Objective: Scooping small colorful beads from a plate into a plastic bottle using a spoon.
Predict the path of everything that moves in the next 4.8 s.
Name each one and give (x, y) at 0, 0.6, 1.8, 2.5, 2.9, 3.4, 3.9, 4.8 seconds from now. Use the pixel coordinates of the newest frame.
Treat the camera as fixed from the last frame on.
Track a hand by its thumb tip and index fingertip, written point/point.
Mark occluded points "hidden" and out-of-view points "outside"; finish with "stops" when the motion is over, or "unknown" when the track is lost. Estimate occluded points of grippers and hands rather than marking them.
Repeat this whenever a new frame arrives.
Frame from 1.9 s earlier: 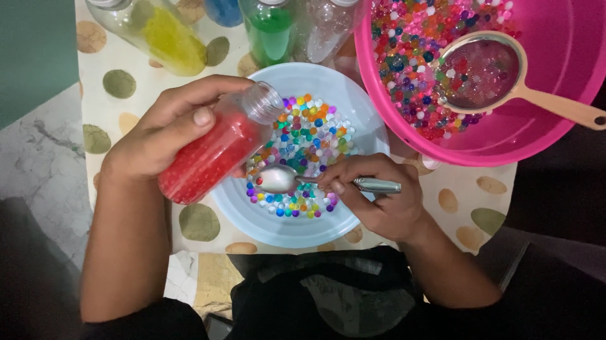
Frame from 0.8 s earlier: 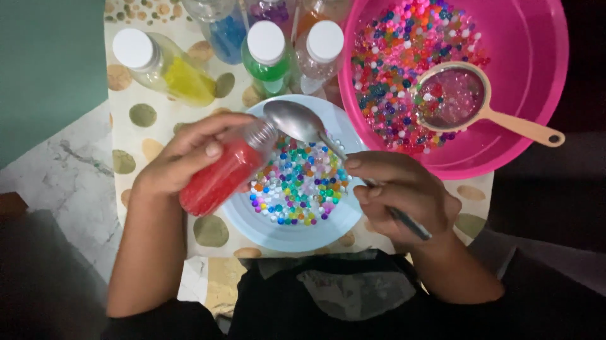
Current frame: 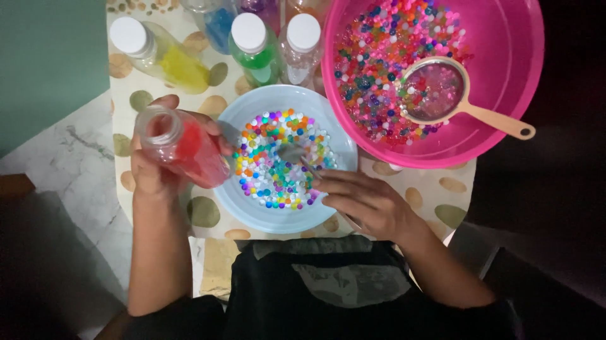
clear plastic bottle of red beads: (187, 149) (185, 132) (197, 129) (201, 129) (203, 130) (205, 129) (203, 134) (242, 164)
metal spoon: (314, 174) (308, 155) (302, 142) (310, 152) (308, 154) (305, 155) (306, 155) (325, 142)
left hand: (132, 157)/(172, 95) (126, 128)/(169, 79) (165, 128)/(192, 80) (172, 124)/(203, 79) (174, 122)/(203, 77) (177, 122)/(205, 76) (175, 124)/(205, 79) (229, 156)/(260, 118)
right hand: (328, 202)/(321, 199) (318, 172)/(308, 170) (310, 152)/(301, 154) (324, 163)/(321, 161) (323, 156)/(323, 156) (311, 162)/(313, 161) (321, 161)/(322, 159) (341, 179)/(344, 177)

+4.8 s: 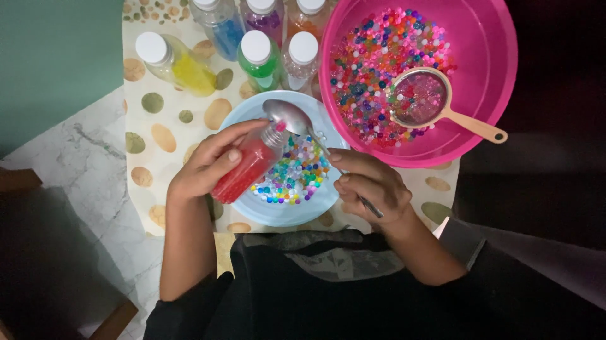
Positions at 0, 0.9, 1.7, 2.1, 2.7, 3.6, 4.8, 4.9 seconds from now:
clear plastic bottle of red beads: (248, 164) (181, 160) (193, 147) (193, 147) (193, 147) (195, 149) stops
metal spoon: (321, 146) (303, 143) (301, 170) (312, 151) (308, 150) (299, 152) (291, 154) (293, 153)
left hand: (237, 158)/(264, 124) (155, 184)/(180, 127) (157, 154)/(200, 109) (159, 153)/(201, 110) (158, 153)/(203, 111) (161, 157)/(207, 114) (162, 159)/(210, 119) (163, 159)/(209, 119)
right hand: (335, 179)/(337, 176) (322, 174)/(310, 170) (324, 202)/(313, 196) (319, 174)/(314, 167) (320, 171)/(315, 169) (309, 169)/(304, 163) (302, 157)/(300, 158) (307, 155)/(302, 156)

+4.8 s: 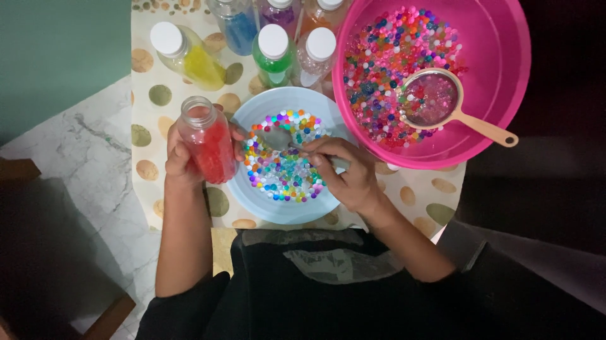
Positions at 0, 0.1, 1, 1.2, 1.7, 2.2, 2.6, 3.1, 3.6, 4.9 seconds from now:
clear plastic bottle of red beads: (207, 142) (208, 142) (208, 142) (209, 142) (209, 142) (208, 144) (208, 144) (209, 145) (209, 143) (233, 147)
metal spoon: (303, 149) (304, 149) (307, 155) (304, 153) (300, 150) (301, 150) (305, 147) (303, 146) (308, 142) (326, 148)
left hand: (173, 150)/(221, 111) (174, 150)/(221, 110) (175, 148)/(219, 111) (174, 149)/(220, 112) (174, 148)/(220, 112) (176, 151)/(222, 114) (174, 151)/(220, 113) (175, 150)/(221, 114) (177, 150)/(221, 115) (214, 150)/(235, 110)
right hand: (314, 153)/(312, 154) (319, 151)/(314, 152) (310, 165)/(308, 167) (307, 162)/(305, 164) (310, 153)/(307, 155) (310, 156)/(307, 160) (320, 146)/(315, 149) (317, 149)/(313, 149) (322, 147)/(319, 151) (348, 156)/(343, 158)

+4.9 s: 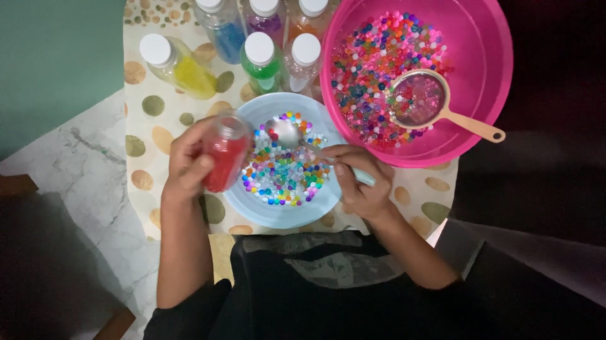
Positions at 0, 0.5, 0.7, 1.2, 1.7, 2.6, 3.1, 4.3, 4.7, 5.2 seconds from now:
clear plastic bottle of red beads: (225, 154) (266, 149) (264, 150) (205, 148) (211, 151) (217, 154) stops
metal spoon: (316, 151) (340, 146) (344, 146) (314, 144) (306, 140) (313, 150) (309, 150) (309, 150) (305, 148) (301, 148)
left hand: (205, 158)/(226, 118) (267, 161)/(273, 125) (266, 162)/(271, 123) (167, 148)/(218, 110) (177, 151)/(226, 117) (185, 158)/(232, 125) stops
right hand: (338, 158)/(333, 160) (355, 185)/(355, 179) (357, 186)/(356, 179) (327, 178)/(321, 173) (313, 165)/(308, 163) (321, 153)/(322, 153) (322, 156)/(323, 156) (320, 155)/(321, 155) (314, 155)/(316, 155) (309, 152)/(310, 152)

